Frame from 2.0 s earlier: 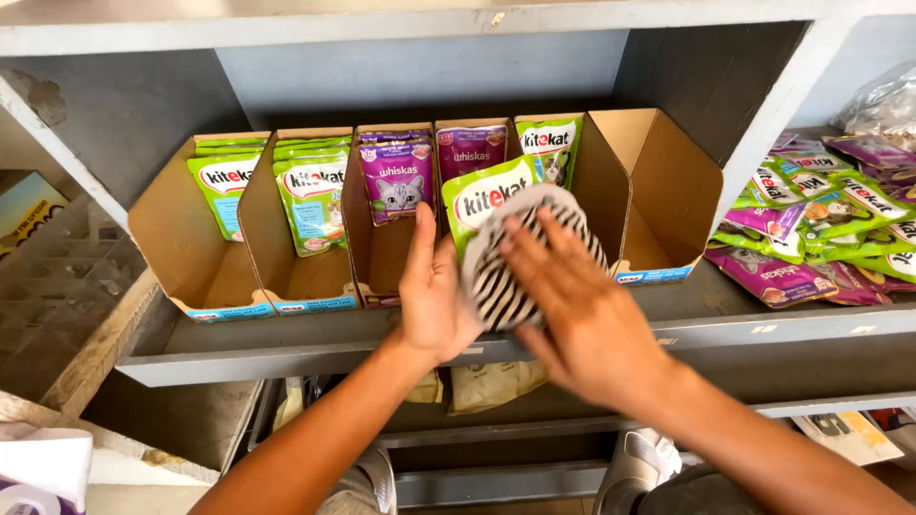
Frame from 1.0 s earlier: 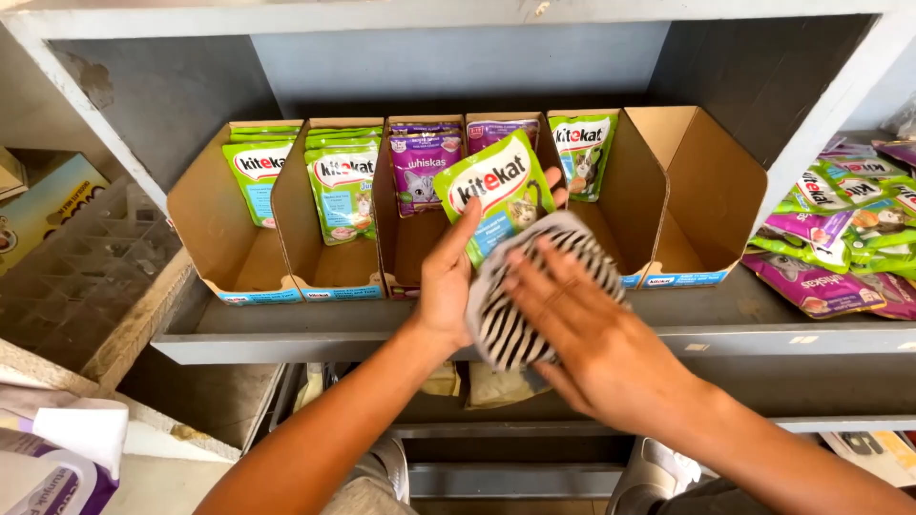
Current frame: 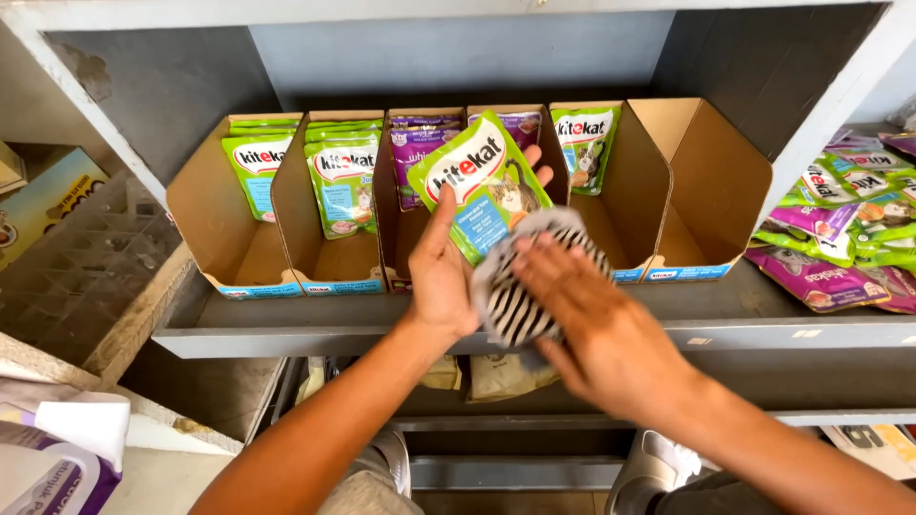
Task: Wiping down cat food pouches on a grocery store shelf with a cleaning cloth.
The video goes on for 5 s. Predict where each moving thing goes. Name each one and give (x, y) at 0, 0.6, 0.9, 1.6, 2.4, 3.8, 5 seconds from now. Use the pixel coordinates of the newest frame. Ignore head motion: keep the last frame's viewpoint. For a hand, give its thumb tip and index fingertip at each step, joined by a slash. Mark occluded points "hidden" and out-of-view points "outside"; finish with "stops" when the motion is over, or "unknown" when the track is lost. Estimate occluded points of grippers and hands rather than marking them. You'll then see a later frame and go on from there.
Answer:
black-and-white striped cleaning cloth: (538, 278) (543, 277) (545, 274) (557, 264) (544, 269) (534, 290) (530, 289)
right hand: (539, 340)/(518, 258) (544, 340)/(527, 258) (538, 337)/(530, 256) (542, 326)/(538, 247) (544, 328)/(527, 249) (527, 353)/(513, 271) (533, 353)/(504, 270)

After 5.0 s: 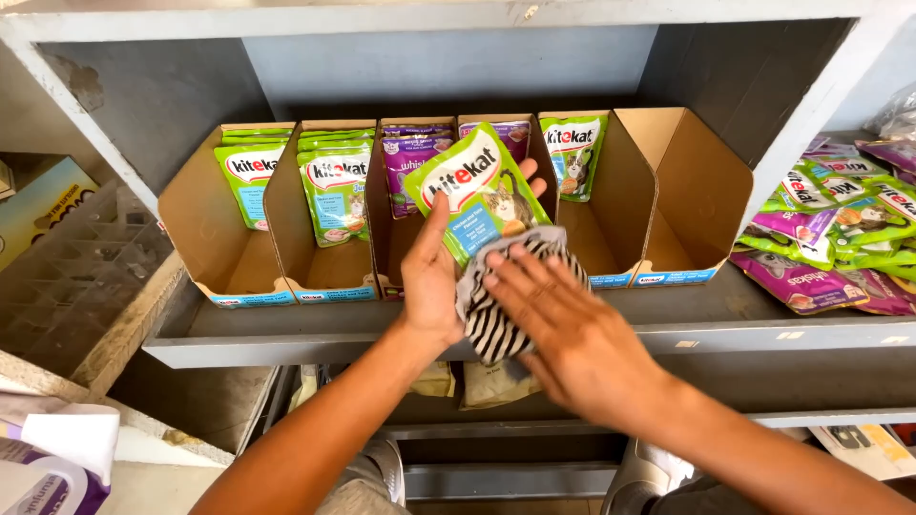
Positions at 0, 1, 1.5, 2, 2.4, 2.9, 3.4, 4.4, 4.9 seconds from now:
green Kitekat cat food pouch: (479, 199) (475, 201) (495, 203) (506, 208) (515, 214) (519, 228) (516, 219) (493, 216) (476, 209)
black-and-white striped cleaning cloth: (518, 293) (528, 275) (526, 285) (544, 255) (531, 280) (546, 259) (528, 274) (543, 260) (544, 261)
left hand: (442, 197)/(502, 157) (439, 194)/(500, 158) (418, 190)/(510, 164) (424, 197)/(520, 188) (430, 208)/(520, 203) (431, 207)/(541, 198) (431, 207)/(541, 197) (457, 211)/(513, 190) (456, 201)/(535, 179)
right hand: (522, 356)/(492, 275) (533, 330)/(509, 253) (527, 347)/(482, 283) (538, 317)/(514, 240) (525, 345)/(502, 264) (536, 309)/(535, 230) (524, 335)/(506, 251) (534, 315)/(528, 233) (533, 322)/(525, 238)

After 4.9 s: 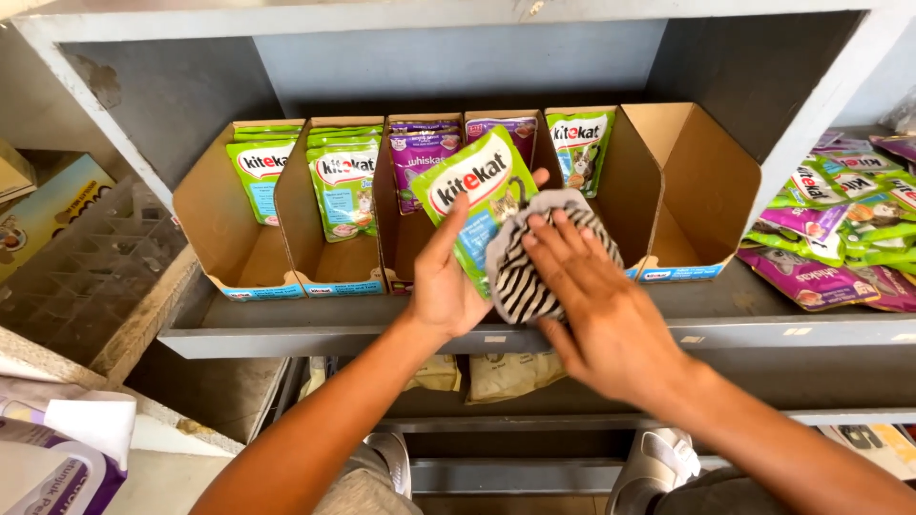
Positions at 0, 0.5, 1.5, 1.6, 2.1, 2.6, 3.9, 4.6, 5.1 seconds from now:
green Kitekat cat food pouch: (484, 206) (468, 204) (471, 201) (477, 199) (478, 196) (518, 205) (540, 228) (543, 241) (548, 232)
black-and-white striped cleaning cloth: (551, 257) (596, 237) (556, 260) (551, 266) (550, 258) (528, 277) (535, 284) (562, 236) (536, 272)
left hand: (463, 197)/(543, 176) (430, 186)/(491, 154) (436, 186)/(529, 171) (438, 187)/(512, 157) (443, 181)/(541, 171) (419, 196)/(542, 180) (445, 208)/(561, 196) (460, 214)/(565, 206) (468, 214)/(561, 221)
right hand: (540, 318)/(532, 234) (606, 263)/(600, 190) (552, 310)/(533, 235) (543, 325)/(528, 248) (553, 309)/(526, 235) (538, 345)/(494, 276) (519, 355)/(502, 267) (545, 293)/(551, 205) (526, 340)/(505, 256)

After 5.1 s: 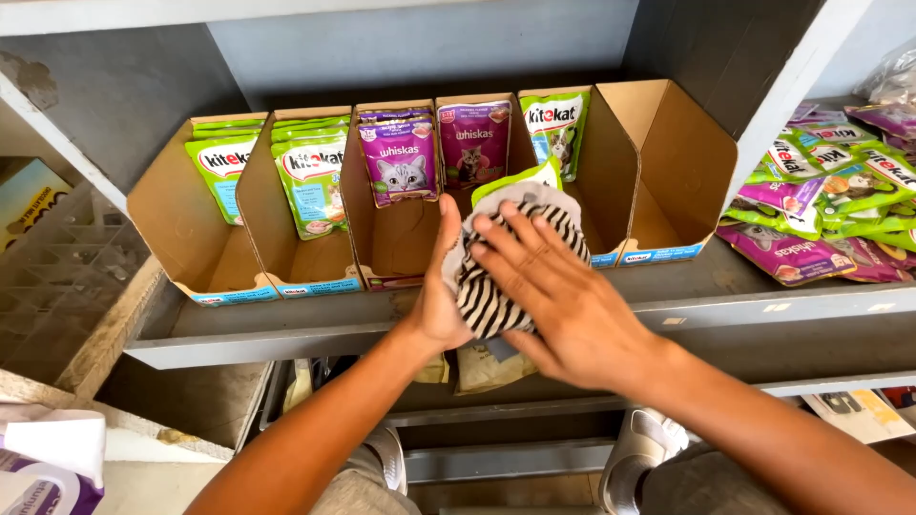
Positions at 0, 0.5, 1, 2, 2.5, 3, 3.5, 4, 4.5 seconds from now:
green Kitekat cat food pouch: (524, 220) (518, 231) (513, 210) (512, 217) (516, 211) (530, 215) (527, 230) (511, 207) (524, 212)
black-and-white striped cleaning cloth: (512, 263) (541, 231) (516, 264) (604, 237) (517, 245) (515, 258) (542, 227) (515, 252) (520, 257)
left hand: (439, 205)/(538, 208) (424, 201)/(541, 192) (422, 203)/(538, 205) (482, 200)/(520, 184) (420, 205)/(522, 188) (438, 204)/(533, 180) (432, 206)/(540, 196) (434, 208)/(518, 198) (434, 209)/(521, 202)
right hand: (505, 334)/(478, 248) (522, 290)/(518, 197) (508, 332)/(480, 250) (602, 206)/(601, 237) (515, 315)/(502, 229) (499, 335)/(478, 248) (519, 287)/(527, 194) (517, 310)/(506, 226) (506, 325)/(496, 237)

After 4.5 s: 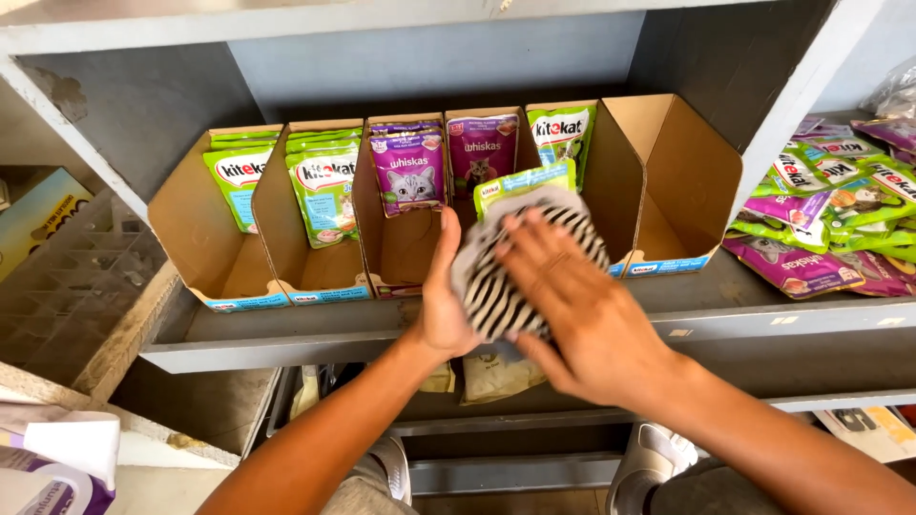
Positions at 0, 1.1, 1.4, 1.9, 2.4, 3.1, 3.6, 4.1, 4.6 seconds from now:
green Kitekat cat food pouch: (530, 222) (535, 246) (538, 247) (534, 231) (511, 217) (522, 225) (526, 228) (512, 219) (500, 207)
black-and-white striped cleaning cloth: (525, 266) (557, 238) (547, 236) (526, 254) (517, 283) (517, 277) (529, 261) (531, 253) (517, 278)
left hand: (442, 219)/(527, 212) (445, 219)/(553, 205) (451, 219)/(551, 205) (435, 214)/(531, 211) (419, 218)/(512, 215) (430, 217)/(532, 218) (435, 215)/(539, 214) (418, 211)/(521, 194) (409, 213)/(501, 199)
right hand: (512, 333)/(502, 246) (536, 289)/(541, 206) (539, 293)/(532, 207) (529, 314)/(509, 236) (509, 348)/(497, 263) (527, 334)/(500, 255) (517, 330)/(509, 241) (521, 311)/(515, 231) (513, 341)/(496, 262)

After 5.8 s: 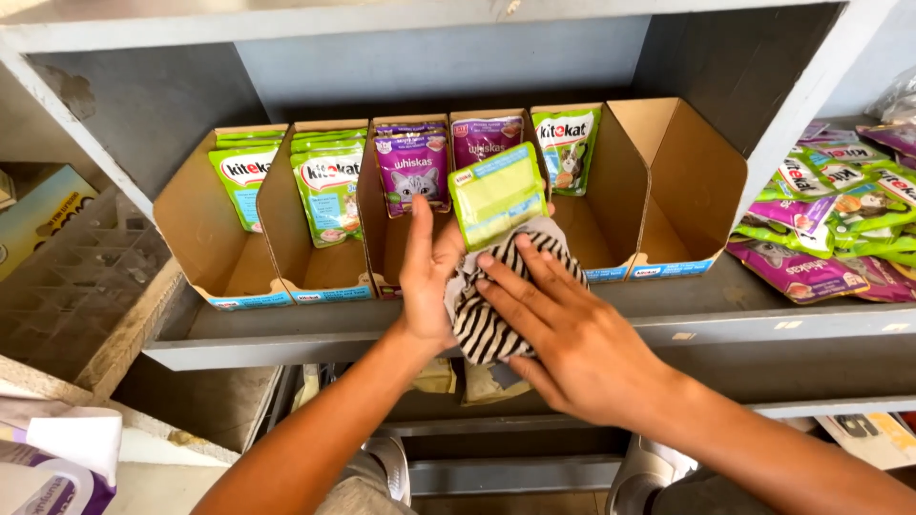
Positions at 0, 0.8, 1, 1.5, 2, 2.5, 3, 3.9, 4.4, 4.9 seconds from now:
green Kitekat cat food pouch: (504, 209) (501, 204) (482, 193) (454, 184) (460, 194) (471, 198) (465, 206) (526, 218) (530, 247) (538, 220)
black-and-white striped cleaning cloth: (512, 292) (527, 250) (512, 279) (514, 278) (536, 254) (512, 289) (554, 233) (527, 266) (546, 235) (567, 273)
left hand: (408, 205)/(525, 192) (408, 199)/(514, 181) (414, 193)/(487, 166) (411, 179)/(486, 144) (412, 182)/(516, 163) (417, 186)/(499, 155) (416, 183)/(499, 156) (438, 215)/(543, 209) (444, 215)/(552, 206) (445, 211)/(521, 135)
right hand: (509, 357)/(486, 282) (527, 306)/(515, 225) (514, 343)/(485, 267) (511, 343)/(488, 264) (530, 310)/(514, 233) (517, 348)/(490, 271) (551, 285)/(543, 207) (519, 338)/(494, 258) (543, 295)/(531, 206) (525, 308)/(533, 272)

